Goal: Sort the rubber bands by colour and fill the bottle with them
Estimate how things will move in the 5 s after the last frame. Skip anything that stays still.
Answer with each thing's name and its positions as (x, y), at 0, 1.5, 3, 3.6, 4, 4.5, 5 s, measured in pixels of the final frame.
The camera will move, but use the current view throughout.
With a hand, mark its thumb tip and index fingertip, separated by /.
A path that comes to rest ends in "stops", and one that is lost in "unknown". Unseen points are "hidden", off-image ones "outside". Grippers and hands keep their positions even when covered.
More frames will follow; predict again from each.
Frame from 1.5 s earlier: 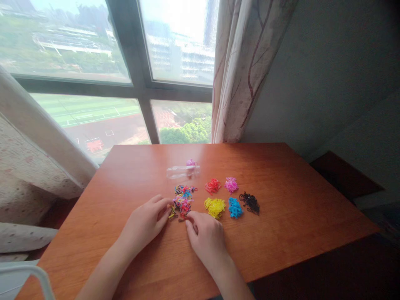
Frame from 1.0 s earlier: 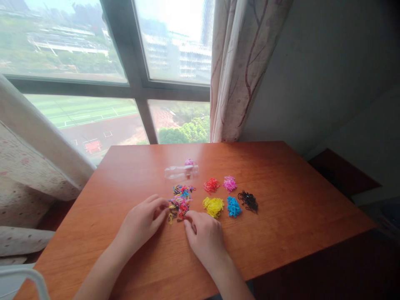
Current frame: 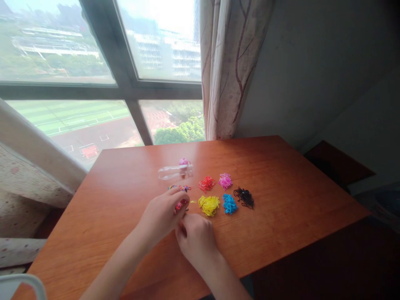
yellow rubber band: (165, 221) (165, 221) (165, 221) (168, 219) (168, 219) (170, 215) (190, 202)
left hand: (185, 203)/(186, 207) (162, 211)/(164, 213) (157, 220)/(164, 222) (162, 218)/(164, 223) (164, 218)/(166, 222) (165, 216)/(169, 217) (182, 205)/(186, 208)
right hand: (182, 225)/(181, 230) (251, 203)/(251, 206) (184, 223)/(181, 224) (184, 223)/(181, 227) (191, 217)/(188, 210) (191, 216)/(188, 219) (191, 217)/(188, 219)

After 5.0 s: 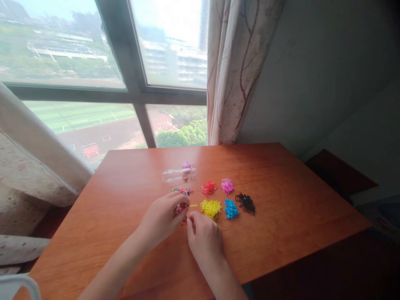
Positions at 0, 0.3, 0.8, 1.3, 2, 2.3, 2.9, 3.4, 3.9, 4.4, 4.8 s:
yellow rubber band: (193, 205) (206, 204) hidden hidden hidden hidden hidden hidden hidden hidden hidden
black rubber band: (186, 219) (186, 220) (186, 222) (187, 221) (239, 209) (250, 208) hidden hidden hidden hidden hidden
left hand: (185, 208)/(188, 211) (198, 204)/(201, 208) (188, 203)/(189, 206) (165, 214)/(167, 217) (165, 216)/(169, 218) (165, 217)/(168, 219) (166, 218)/(169, 219) (166, 218)/(170, 219) (168, 221)/(170, 222) (168, 221)/(172, 224) (173, 230)/(178, 234)
right hand: (193, 221)/(190, 223) (197, 226)/(193, 230) (195, 227)/(190, 230) (196, 226)/(191, 230) (242, 213)/(241, 215) (255, 208)/(255, 209) (232, 211)/(230, 211) (191, 228)/(186, 230) stops

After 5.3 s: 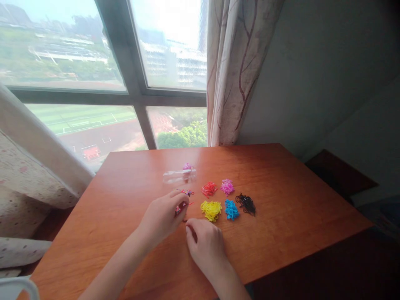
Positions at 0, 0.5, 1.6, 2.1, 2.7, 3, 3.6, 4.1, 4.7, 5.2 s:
red rubber band: (189, 204) (207, 187) hidden hidden hidden hidden hidden hidden hidden hidden
black rubber band: (184, 221) hidden (182, 219) (188, 222) (253, 210) (247, 206) hidden hidden hidden hidden
left hand: (183, 206)/(186, 209) (202, 191)/(202, 194) (171, 208)/(169, 214) (168, 213)/(166, 220) (170, 213)/(167, 220) (169, 212)/(167, 219) (166, 215)/(165, 219) (173, 219)/(176, 220) (177, 214)/(180, 213) (175, 210)/(176, 214)
right hand: (193, 229)/(188, 232) (192, 230)/(186, 231) (190, 225)/(187, 226) (195, 225)/(191, 230) (257, 209)/(257, 211) (251, 208)/(249, 209) (222, 215)/(217, 216) (192, 226)/(188, 231) stops

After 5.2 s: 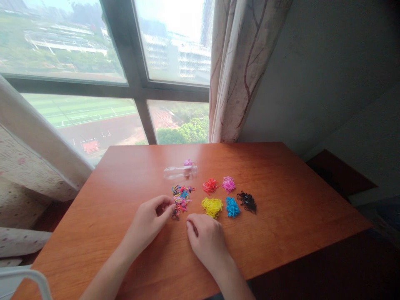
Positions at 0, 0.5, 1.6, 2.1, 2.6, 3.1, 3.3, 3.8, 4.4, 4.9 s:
red rubber band: (177, 206) (204, 187) hidden hidden hidden hidden hidden hidden hidden hidden
black rubber band: hidden hidden (175, 216) (175, 216) (218, 211) (252, 207) (250, 205) hidden hidden hidden
left hand: (176, 206)/(177, 209) (199, 188)/(199, 190) (168, 202)/(169, 204) (167, 210)/(170, 211) (167, 211)/(170, 212) (168, 211)/(170, 211) (167, 210)/(169, 211) (167, 210)/(170, 211) (168, 212)/(171, 212) (173, 211)/(177, 210)
right hand: (192, 224)/(189, 228) (192, 224)/(187, 224) (189, 224)/(186, 227) (181, 220)/(178, 222) (224, 212)/(221, 214) (257, 206)/(256, 207) (254, 206)/(254, 207) (231, 209)/(229, 210) (193, 223)/(189, 229) (194, 223)/(190, 229)

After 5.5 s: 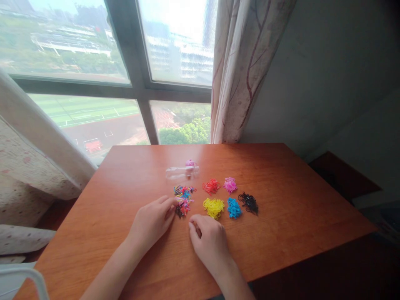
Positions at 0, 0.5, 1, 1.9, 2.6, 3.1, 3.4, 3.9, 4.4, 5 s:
red rubber band: (179, 205) (178, 205) (179, 207) (206, 184) hidden hidden hidden hidden hidden hidden
black rubber band: hidden hidden hidden hidden hidden (182, 214) (186, 213) (190, 213) (250, 206) (245, 203)
left hand: (172, 208)/(178, 208) (174, 209)/(176, 209) (177, 208)/(178, 210) (199, 185)/(199, 190) (172, 206)/(175, 207) (173, 207)/(175, 207) (172, 209)/(177, 207) stops
right hand: (195, 224)/(192, 230) (195, 224)/(192, 230) (195, 224)/(192, 230) (194, 225)/(190, 229) (191, 223)/(188, 222) (188, 217)/(184, 217) (191, 217)/(187, 216) (196, 215)/(191, 215) (253, 209)/(253, 208) (247, 207)/(246, 204)

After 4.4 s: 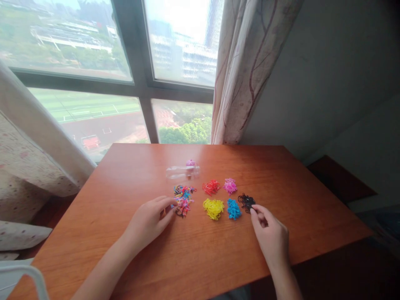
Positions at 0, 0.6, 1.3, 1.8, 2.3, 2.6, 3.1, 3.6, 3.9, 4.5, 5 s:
red rubber band: hidden hidden hidden hidden hidden hidden (182, 210) (186, 217) (186, 214) (192, 195) (208, 186)
left hand: (173, 209)/(178, 209) (173, 209)/(178, 209) (174, 212)/(180, 211) (177, 212)/(183, 212) (176, 212)/(181, 214) (176, 215)/(181, 217) (173, 212)/(178, 212) (180, 217)/(184, 220) (179, 215)/(182, 219) (188, 198)/(189, 198) (205, 187)/(204, 188)
right hand: (253, 211)/(252, 209) (247, 209)/(246, 205) (190, 221)/(185, 219) (192, 221)/(187, 222) (192, 221)/(188, 223) (192, 221)/(187, 222) (192, 221)/(187, 222) (192, 219)/(187, 215) (192, 219)/(189, 220) (191, 221)/(188, 221) (191, 222)/(186, 222)

